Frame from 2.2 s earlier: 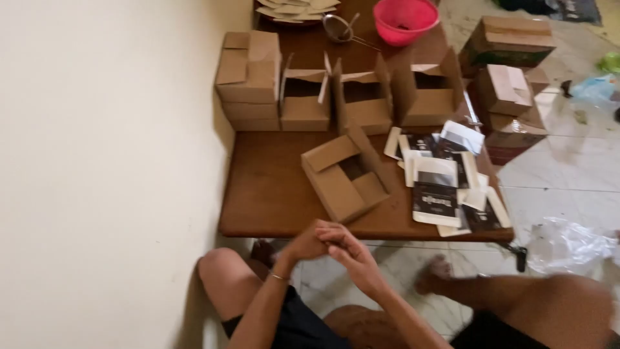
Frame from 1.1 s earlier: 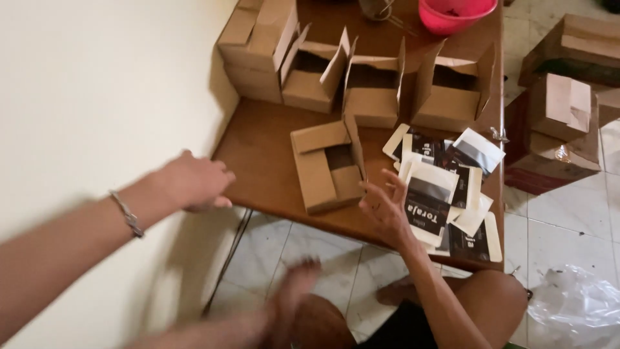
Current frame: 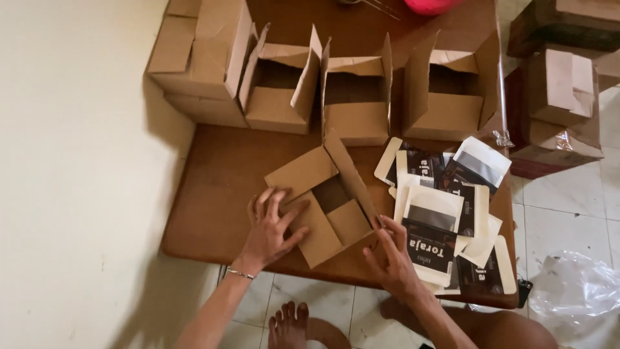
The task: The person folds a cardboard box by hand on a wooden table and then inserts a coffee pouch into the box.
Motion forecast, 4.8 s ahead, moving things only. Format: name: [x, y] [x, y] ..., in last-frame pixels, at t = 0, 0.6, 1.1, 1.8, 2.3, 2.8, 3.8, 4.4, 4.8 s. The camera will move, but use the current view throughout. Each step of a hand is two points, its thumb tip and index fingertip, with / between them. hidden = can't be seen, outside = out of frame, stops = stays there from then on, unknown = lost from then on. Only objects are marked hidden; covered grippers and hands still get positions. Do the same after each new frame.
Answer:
small brown cardboard box: [322, 202] [322, 195] [330, 201] [343, 213] [343, 219] [344, 218] [347, 224] stops
left hand: [308, 229]/[307, 203] [334, 214]/[323, 203] [336, 221]/[324, 211] [335, 241]/[333, 222] [340, 245]/[340, 225] [346, 238]/[344, 213] [346, 245]/[343, 225] [351, 260]/[339, 245] [352, 261]/[338, 246]
right hand: [366, 251]/[371, 224] [366, 241]/[369, 215] [368, 237]/[379, 209] [399, 233]/[407, 206] [372, 225]/[372, 219] [372, 223]/[367, 214] [371, 238]/[375, 189] [371, 239]/[376, 183] [376, 236]/[377, 179]

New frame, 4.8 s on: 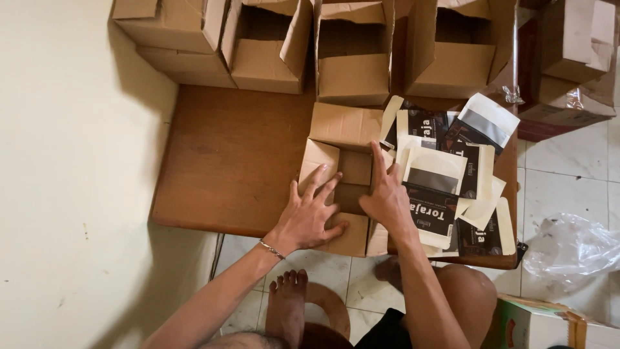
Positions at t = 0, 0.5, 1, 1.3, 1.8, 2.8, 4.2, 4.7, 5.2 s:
small brown cardboard box: [343, 188] [342, 188] [342, 192] [342, 187] [339, 187] [331, 184] [331, 187] [332, 191] [331, 197]
left hand: [347, 227]/[333, 212] [347, 228]/[334, 212] [348, 229]/[335, 213] [344, 225]/[336, 208] [333, 210]/[339, 187] [273, 193]/[278, 166] [305, 187]/[286, 177] stops
right hand: [372, 202]/[375, 140] [365, 188]/[373, 142] [360, 180]/[358, 140] [362, 183]/[360, 143] [371, 198]/[379, 153] [368, 196]/[379, 152] [341, 246]/[359, 161] [337, 259]/[353, 172] [340, 269]/[351, 179]

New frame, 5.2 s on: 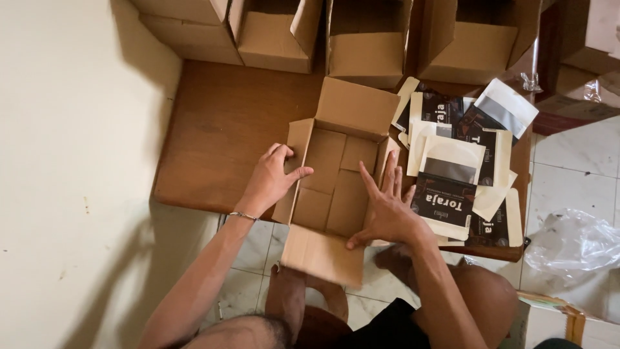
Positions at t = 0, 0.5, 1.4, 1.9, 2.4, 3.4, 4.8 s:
left hand: [312, 169]/[291, 158] [312, 176]/[312, 146] [339, 167]/[338, 170] [335, 165]/[337, 164] [340, 171]/[340, 174] [322, 189]/[315, 183] [339, 221]/[354, 177]
right hand: [345, 254]/[360, 164] [341, 256]/[352, 189] [341, 256]/[352, 191] stops

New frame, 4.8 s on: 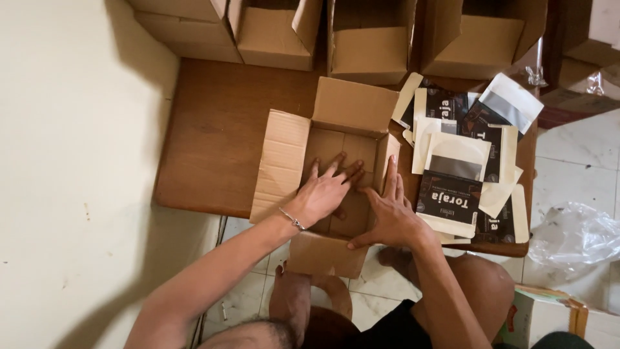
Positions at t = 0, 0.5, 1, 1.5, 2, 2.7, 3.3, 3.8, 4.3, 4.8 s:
black and cream Toraja coffee pouch: [499, 194] [499, 194] [499, 194] [499, 194] [499, 194] [499, 194] [499, 194] [499, 194] [496, 194] [484, 195]
left hand: [343, 220]/[357, 176] [340, 218]/[361, 173] [322, 191]/[320, 159] [341, 160]/[330, 125] [339, 149]/[340, 112] [331, 150]/[338, 109] [389, 186]/[396, 148] [389, 190]/[392, 149] [440, 202]/[484, 153] [425, 197]/[468, 157]
right hand: [346, 255]/[360, 192] [346, 256]/[360, 193] [346, 258]/[359, 192] [350, 222]/[370, 176] [365, 197]/[375, 154] [436, 189]/[447, 166] [500, 201]/[514, 191] [500, 208]/[523, 204] [499, 204]/[502, 198] [471, 208]/[484, 195]

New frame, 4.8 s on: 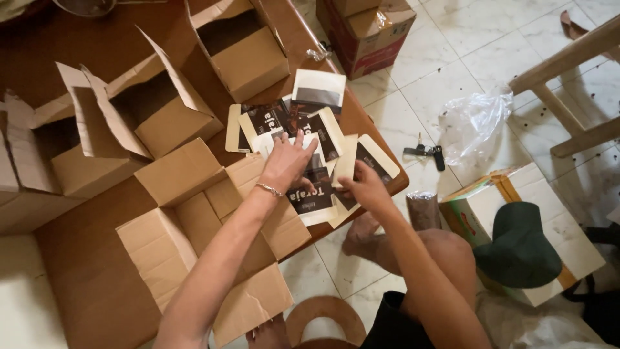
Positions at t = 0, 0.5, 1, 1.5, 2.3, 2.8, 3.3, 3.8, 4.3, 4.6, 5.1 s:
black and cream Toraja coffee pouch: [343, 163] [345, 161] [351, 157] [355, 154] [376, 135] [316, 140] [311, 148] [284, 171] [233, 189] [202, 215] [215, 228]
left hand: [310, 194]/[316, 142] [314, 194]/[311, 141] [312, 195]/[311, 142] [316, 195]/[313, 141] [324, 180]/[318, 142] [274, 150]/[281, 154] [273, 146]/[284, 159] [248, 152]/[258, 173] [202, 189]/[214, 208] [174, 221]/[187, 216] [195, 234]/[198, 228]
right hand: [338, 181]/[345, 162] [350, 172]/[350, 161] [381, 161]/[379, 154] [371, 160]/[381, 144] [416, 142]/[431, 134] [326, 190]/[328, 166] [334, 177]/[337, 167] [297, 216]/[291, 191] [259, 187]/[250, 159] [227, 214]/[216, 193] [219, 221]/[219, 196]

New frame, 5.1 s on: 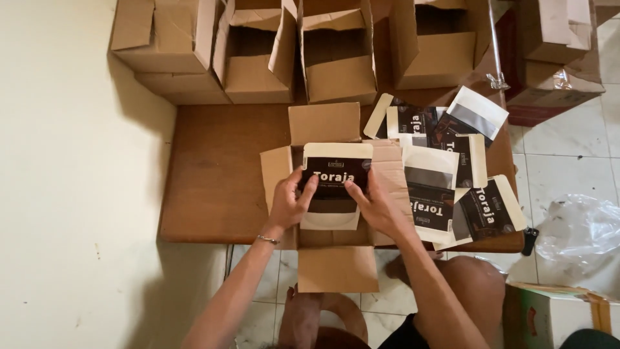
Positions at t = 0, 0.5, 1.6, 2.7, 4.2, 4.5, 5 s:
small brown cardboard box: [332, 208] [335, 209] [344, 214] [346, 212] [348, 216] [351, 222] [351, 220]
black and cream Toraja coffee pouch: [334, 186] [344, 179] [356, 184] [351, 198] [353, 194] [354, 194] [348, 188]
left hand: [316, 181]/[316, 178] [320, 168]/[328, 155] [342, 178]/[329, 158] [331, 180]/[330, 186] [336, 176]/[330, 156] [337, 185]/[323, 159] [293, 229]/[268, 197]
right hand: [347, 182]/[354, 161] [366, 175]/[361, 164] [379, 162]/[372, 159] [385, 173]/[374, 169] [379, 160]/[387, 148] [378, 158]/[382, 146] [375, 157]/[381, 146]

